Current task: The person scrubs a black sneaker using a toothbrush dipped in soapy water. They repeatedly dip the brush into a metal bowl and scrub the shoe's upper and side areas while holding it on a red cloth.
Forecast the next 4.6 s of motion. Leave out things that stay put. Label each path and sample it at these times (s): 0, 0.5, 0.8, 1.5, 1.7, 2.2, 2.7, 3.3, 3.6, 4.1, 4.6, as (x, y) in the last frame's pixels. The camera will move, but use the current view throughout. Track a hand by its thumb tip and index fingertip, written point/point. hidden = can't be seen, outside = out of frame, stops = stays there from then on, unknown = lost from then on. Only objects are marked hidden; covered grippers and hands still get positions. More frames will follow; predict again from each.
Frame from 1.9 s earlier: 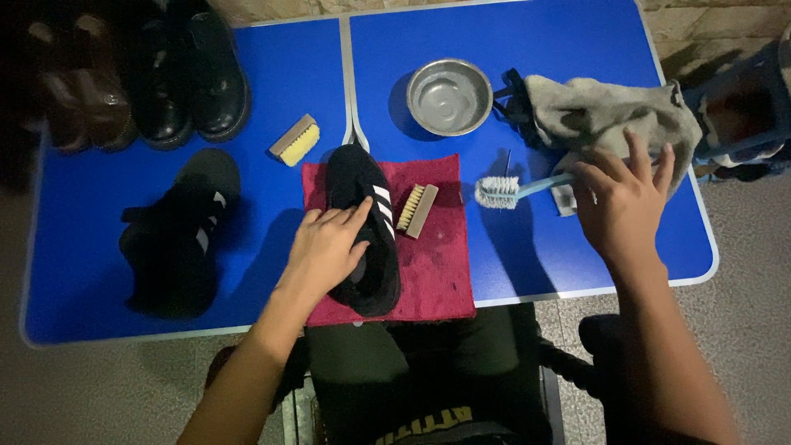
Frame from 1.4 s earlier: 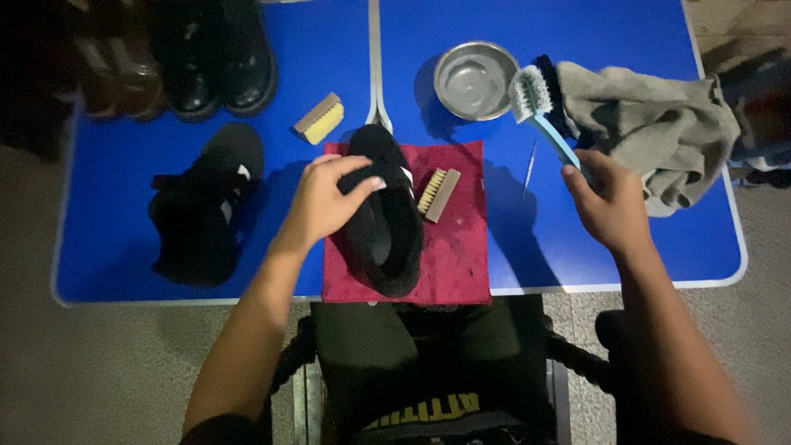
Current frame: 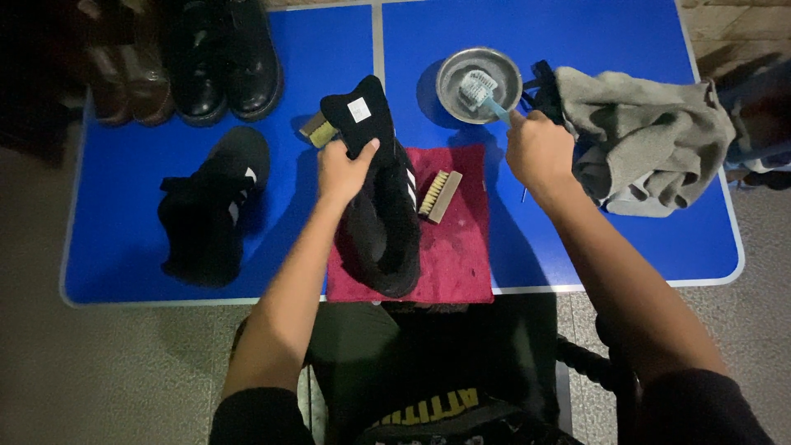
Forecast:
light blue long-handled brush: (499, 111) (500, 110) (504, 106) (504, 99) (501, 107) (503, 96) (509, 100) (532, 90) (520, 95) (518, 105) (533, 95)
left hand: (373, 138)/(365, 155) (369, 165)/(343, 155) (368, 196)/(349, 177) (376, 200)/(350, 175) (377, 199)/(351, 175) (377, 197)/(351, 174) (383, 194)/(352, 171) (384, 197)/(350, 174) (371, 195)/(335, 184) (375, 218)/(352, 190) (375, 222)/(366, 201)
right hand: (514, 137)/(510, 119) (516, 119)/(512, 115) (521, 115)/(514, 114) (531, 123)/(518, 111) (523, 132)/(510, 121) (520, 127)/(516, 107) (527, 125)/(525, 110) (542, 129)/(544, 118) (531, 136)/(534, 132) (531, 138)/(533, 140) (536, 136)/(543, 133)

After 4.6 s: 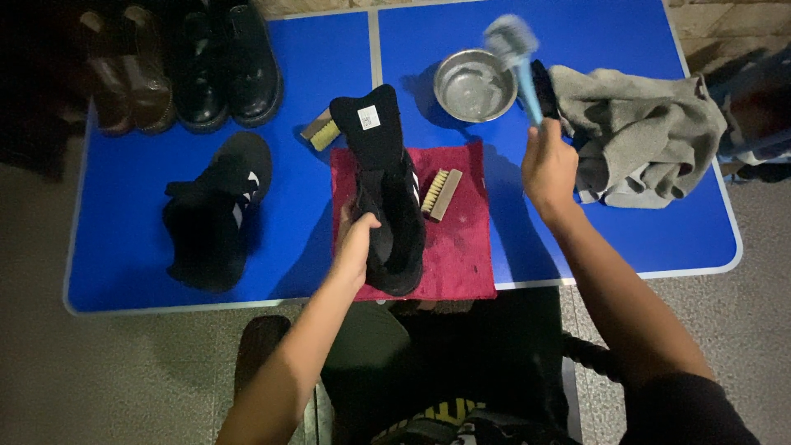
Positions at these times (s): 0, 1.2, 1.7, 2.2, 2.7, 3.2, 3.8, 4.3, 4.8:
black sneaker with white stripes: (388, 208) (388, 208) (387, 210) (381, 217) (410, 226) (401, 223) (404, 218) (413, 216) (416, 252)
light blue long-handled brush: (529, 93) (529, 97) (499, 109) (433, 236) (427, 234) (422, 233) (427, 230) (436, 219) (427, 234)
left hand: (378, 221)/(368, 201) (376, 210)/(360, 200) (371, 200)/(354, 190) (351, 213)/(334, 194) (404, 239)/(381, 213) (366, 191)/(360, 177) (369, 149)/(357, 174) (349, 206)/(387, 198) (342, 199)/(390, 184)
right hand: (534, 132)/(540, 130) (536, 132)/(542, 134) (508, 148)/(515, 147) (470, 277)/(460, 249) (446, 245)/(431, 229) (449, 264)/(428, 244) (460, 262)/(445, 247) (466, 245)/(455, 234) (442, 263)/(448, 252)

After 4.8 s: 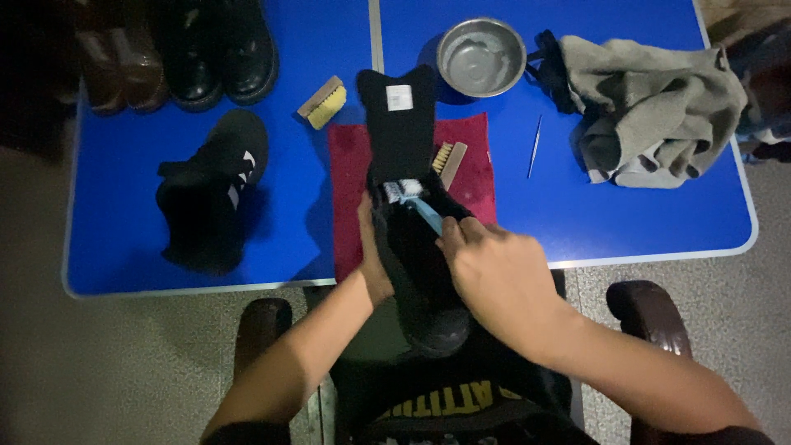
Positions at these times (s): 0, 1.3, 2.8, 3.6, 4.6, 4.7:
light blue long-handled brush: (428, 215) (436, 227) (411, 249) (412, 226) (428, 221) (426, 215)
left hand: (339, 179)/(389, 163) (341, 200)/(371, 197) (345, 205)/(368, 212) (355, 180)/(379, 193) (377, 184)/(416, 176) (377, 181)/(415, 171)
right hand: (443, 245)/(450, 234) (470, 261)/(480, 288) (468, 312)/(432, 265) (454, 272)/(434, 240) (452, 271)/(445, 260) (451, 262)/(439, 231)

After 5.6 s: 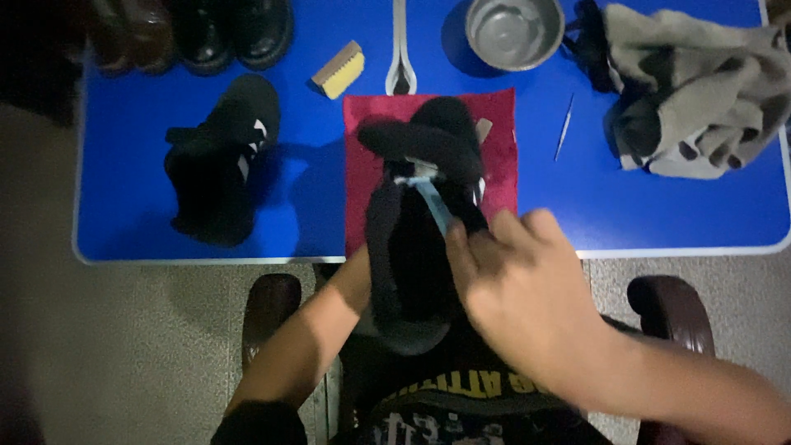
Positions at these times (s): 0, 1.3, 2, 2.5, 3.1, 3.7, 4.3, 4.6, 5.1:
black sneaker with white stripes: (423, 225) (424, 200) (430, 203) (415, 191) (429, 210) (414, 261) (433, 193) (438, 189) (430, 196)
light blue long-handled brush: (439, 211) (440, 215) (438, 213) (421, 175) (433, 236) (425, 232) (441, 228) (455, 222) (453, 222)
left hand: (382, 156)/(420, 143) (378, 149)/(420, 164) (383, 152)/(417, 142) (378, 164)/(411, 157) (378, 160)/(414, 158) (386, 198)/(443, 195) (384, 146)/(441, 143) (384, 140)/(443, 136) (386, 148)/(419, 157)
right hand: (462, 258)/(455, 226) (475, 262)/(466, 252) (469, 258)/(456, 237) (448, 214)/(434, 201) (474, 276)/(458, 258) (439, 270)/(431, 250) (467, 292)/(442, 238) (478, 289)/(500, 295) (468, 264)/(478, 260)

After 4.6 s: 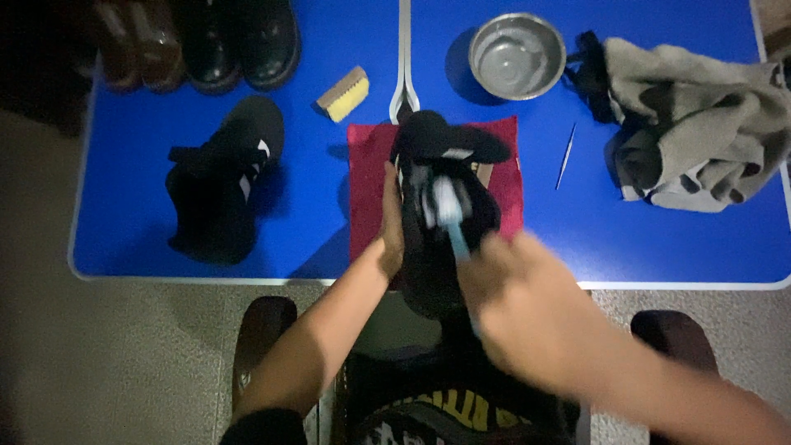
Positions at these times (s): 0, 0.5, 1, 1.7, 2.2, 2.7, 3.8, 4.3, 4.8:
black sneaker with white stripes: (442, 213) (434, 217) (442, 224) (449, 230) (449, 224) (433, 207) (429, 201) (431, 203) (436, 206)
light blue long-handled brush: (460, 248) (458, 249) (457, 206) (473, 230) (470, 260) (651, 82) (542, 72) (551, 64) (560, 70)
left hand: (390, 162)/(449, 159) (391, 170)/(424, 178) (395, 173)/(443, 181) (375, 167)/(420, 170) (372, 167)/(414, 165) (372, 172)/(426, 163) (366, 176)/(410, 159) (367, 177)/(408, 158) (379, 170)/(417, 155)
right hand: (483, 319)/(505, 325) (473, 293)/(483, 289) (472, 250)/(459, 209) (488, 278)/(464, 226) (506, 332)/(464, 262) (709, 164)/(691, 152) (568, 106)/(565, 94) (577, 99)/(573, 92) (579, 105)/(579, 90)

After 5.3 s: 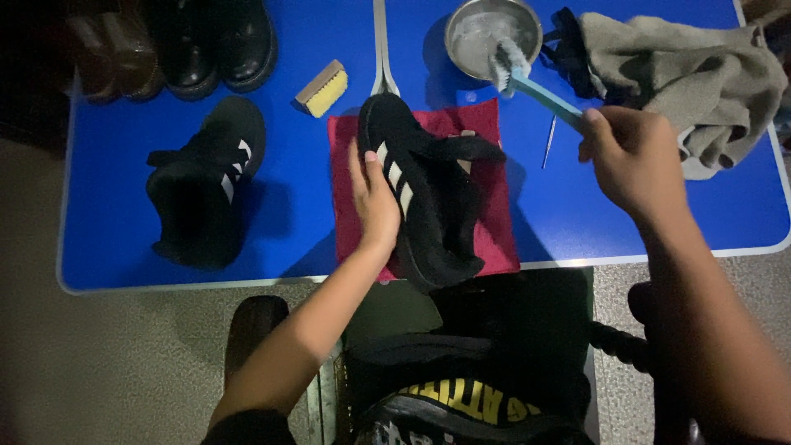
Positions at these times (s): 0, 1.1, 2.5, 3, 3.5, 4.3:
light blue long-handled brush: (552, 103) (446, 205) (437, 235) (435, 216) (425, 184) (423, 179)
left hand: (366, 157)/(355, 138) (376, 117)/(385, 150) (401, 106)/(401, 139) (398, 108)/(399, 141) (394, 109)/(395, 145) (390, 107)/(396, 137)
right hand: (591, 111)/(582, 154) (474, 234)/(456, 219) (442, 272)/(437, 264) (435, 254)/(431, 245) (448, 218)/(436, 199) (447, 217)/(438, 202)

